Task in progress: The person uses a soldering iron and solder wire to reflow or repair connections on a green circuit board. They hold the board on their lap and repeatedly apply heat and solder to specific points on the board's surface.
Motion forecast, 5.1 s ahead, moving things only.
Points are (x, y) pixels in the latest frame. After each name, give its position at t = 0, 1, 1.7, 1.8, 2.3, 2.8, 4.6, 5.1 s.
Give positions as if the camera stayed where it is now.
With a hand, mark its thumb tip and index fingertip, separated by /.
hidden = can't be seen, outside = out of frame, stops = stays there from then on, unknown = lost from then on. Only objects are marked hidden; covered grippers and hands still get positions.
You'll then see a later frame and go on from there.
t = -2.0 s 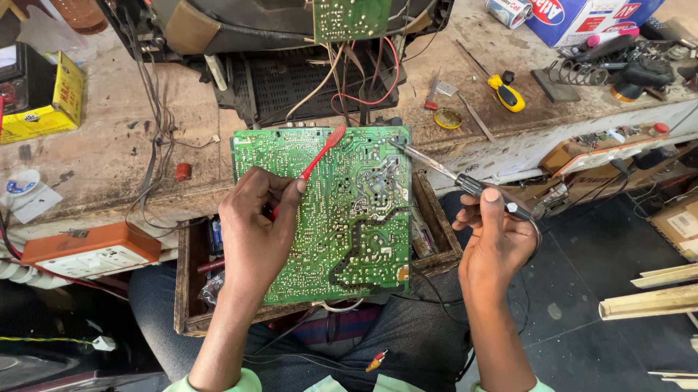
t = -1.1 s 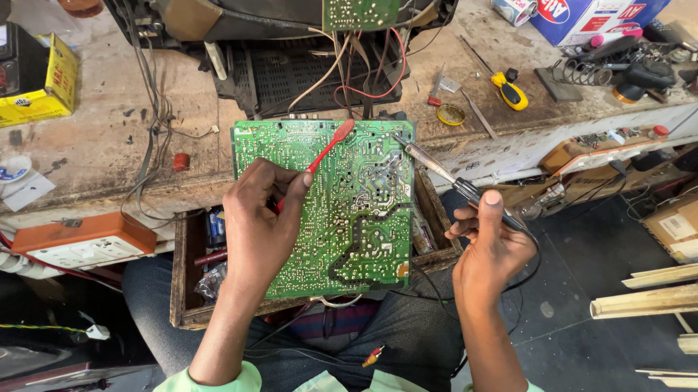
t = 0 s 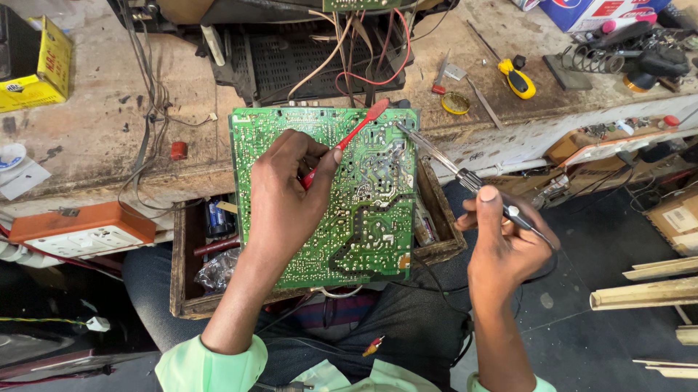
red toothbrush: (345, 143) (354, 139) (365, 139) (370, 156) (370, 156) (213, 175) (235, 256) (235, 256)
black-handled soldering iron: (466, 177) (463, 171) (472, 175) (522, 173) (510, 176) (474, 175) hidden (507, 161)
small white and blue solder wire spool: (9, 158) (9, 158) (9, 158) (9, 158) (9, 158) (9, 158) (9, 158) (52, 167)
left hand: (334, 153)/(322, 161) (344, 151)/(330, 156) (356, 150)/(349, 156) (358, 163)/(352, 167) (370, 162)/(355, 171) (208, 198)/(200, 209) (116, 152)/(96, 125) unknown
right hand: (488, 192)/(483, 194) (473, 187)/(493, 174) (478, 188)/(495, 174) (544, 194)/(553, 178) (536, 190)/(532, 188) (492, 191)/(498, 180) (534, 200)/(528, 196) (533, 173)/(525, 174)

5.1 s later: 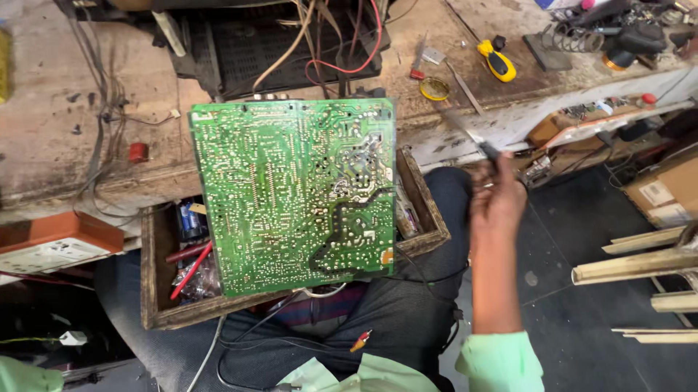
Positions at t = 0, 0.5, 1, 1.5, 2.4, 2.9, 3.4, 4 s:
black-handled soldering iron: (484, 147) (507, 157) (414, 187) (416, 199) (467, 201) (451, 203) (438, 203) (456, 208)
small white and blue solder wire spool: outside (15, 198) (348, 319) (376, 301) (416, 256) (411, 255) (415, 252) (430, 273)
right hand: (510, 158)/(502, 159) (532, 182)/(525, 169) (402, 254)/(430, 214) (402, 266)/(440, 222) (427, 241)/(475, 221) (421, 248)/(470, 223) (422, 252)/(458, 218) (438, 258)/(474, 230)

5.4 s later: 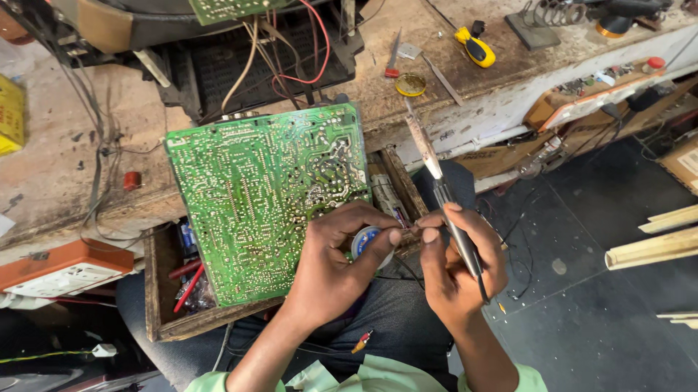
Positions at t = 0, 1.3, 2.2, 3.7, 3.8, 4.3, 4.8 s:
black-handled soldering iron: (442, 189) (556, 140) (466, 111) (494, 106) (509, 124) (436, 205) (397, 219)
small white and blue solder wire spool: (371, 245) (390, 61) hidden hidden (404, 58) (300, 165) (299, 168)
left hand: (397, 237)/(399, 228) (402, 68)/(398, 62) (396, 71)/(388, 43) (408, 44)/(409, 24) (407, 59)/(402, 53) (314, 158)/(310, 161) (308, 161)/(306, 167)
right hand: (429, 233)/(456, 206) (539, 175)/(556, 156) (468, 126)/(481, 111) (516, 115)/(517, 112) (533, 134)/(532, 131) (464, 225)/(472, 203) (414, 240)/(427, 222)

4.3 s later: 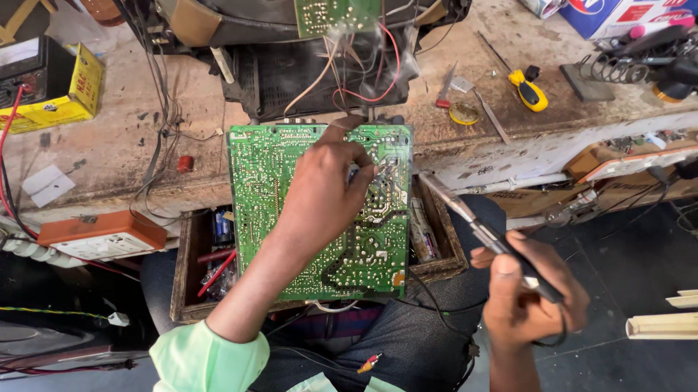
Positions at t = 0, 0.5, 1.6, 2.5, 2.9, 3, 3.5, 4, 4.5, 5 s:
black-handled soldering iron: (482, 232) (443, 239) (441, 229) (448, 219) (451, 218) (452, 216) (450, 218) (460, 208) (450, 223) (436, 235)
small white and blue solder wire spool: (354, 172) (353, 175) (356, 176) (365, 183) (366, 183) (366, 183) (367, 184) (366, 184) stops
left hand: (370, 168)/(364, 170) (362, 170)/(359, 175) (365, 171)/(361, 174) (375, 183)/(362, 169) (376, 184)/(361, 170) (376, 184)/(361, 170) (377, 184)/(361, 172) (376, 187)/(359, 172) (371, 183)/(359, 171) (373, 179)/(361, 171)
right hand: (510, 256)/(519, 236) (456, 262)/(472, 247) (453, 245)/(468, 225) (459, 236)/(473, 214) (460, 232)/(476, 210) (460, 231)/(477, 209) (458, 234)/(472, 210) (469, 229)/(481, 203) (461, 241)/(476, 220) (443, 255)/(461, 239)

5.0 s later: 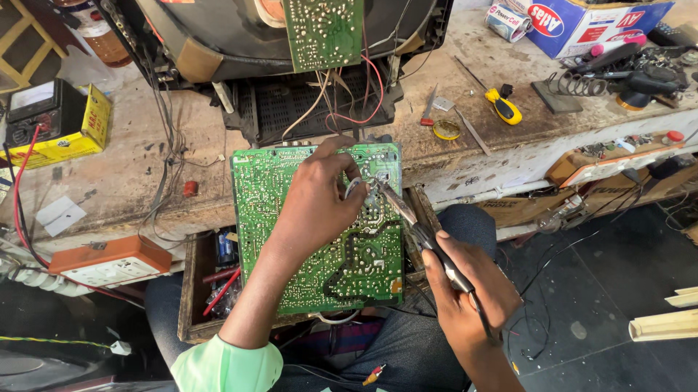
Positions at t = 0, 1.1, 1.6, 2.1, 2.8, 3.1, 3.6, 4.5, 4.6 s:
black-handled soldering iron: (421, 233) (447, 237) (438, 235) (438, 232) (443, 226) (443, 225) (440, 220) stops
left hand: (362, 188)/(351, 182) (370, 184)/(360, 181) (368, 179)/(358, 182) (367, 179)/(359, 182) (365, 177)/(358, 178) (365, 177)/(357, 176) (371, 178)/(360, 174) stops
right hand: (429, 251)/(443, 234) (459, 255)/(474, 237) (450, 252)/(464, 234) (447, 247)/(461, 230) (454, 242)/(464, 224) (451, 239)/(461, 219) (447, 234)/(459, 213) (447, 227)/(459, 205) (449, 230)/(460, 211)

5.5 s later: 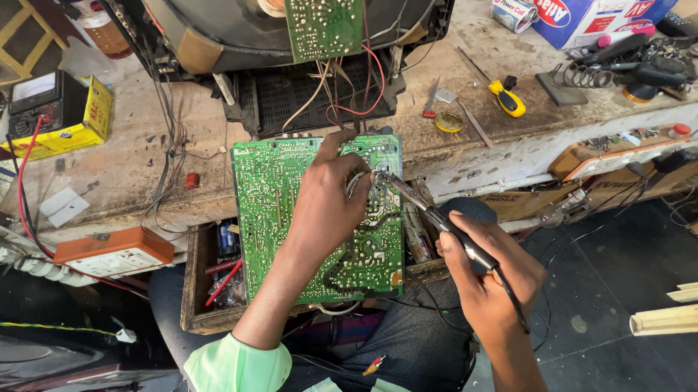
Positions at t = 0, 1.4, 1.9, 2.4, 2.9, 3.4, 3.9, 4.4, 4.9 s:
black-handled soldering iron: (436, 218) hidden hidden (499, 225) (630, 205) (609, 208) (600, 212) (584, 222) (503, 220)
small white and blue solder wire spool: (356, 184) (149, 324) (132, 342) (117, 356) (446, 129) (453, 116) (460, 104) (466, 93) (402, 160)
left hand: (367, 177)/(364, 174) (159, 336)/(160, 331) (151, 372)/(151, 371) (137, 349)/(126, 354) (450, 132)/(446, 129) (466, 89)/(458, 74) (460, 99)/(448, 75) (478, 93)/(469, 85) (414, 156)/(409, 156)

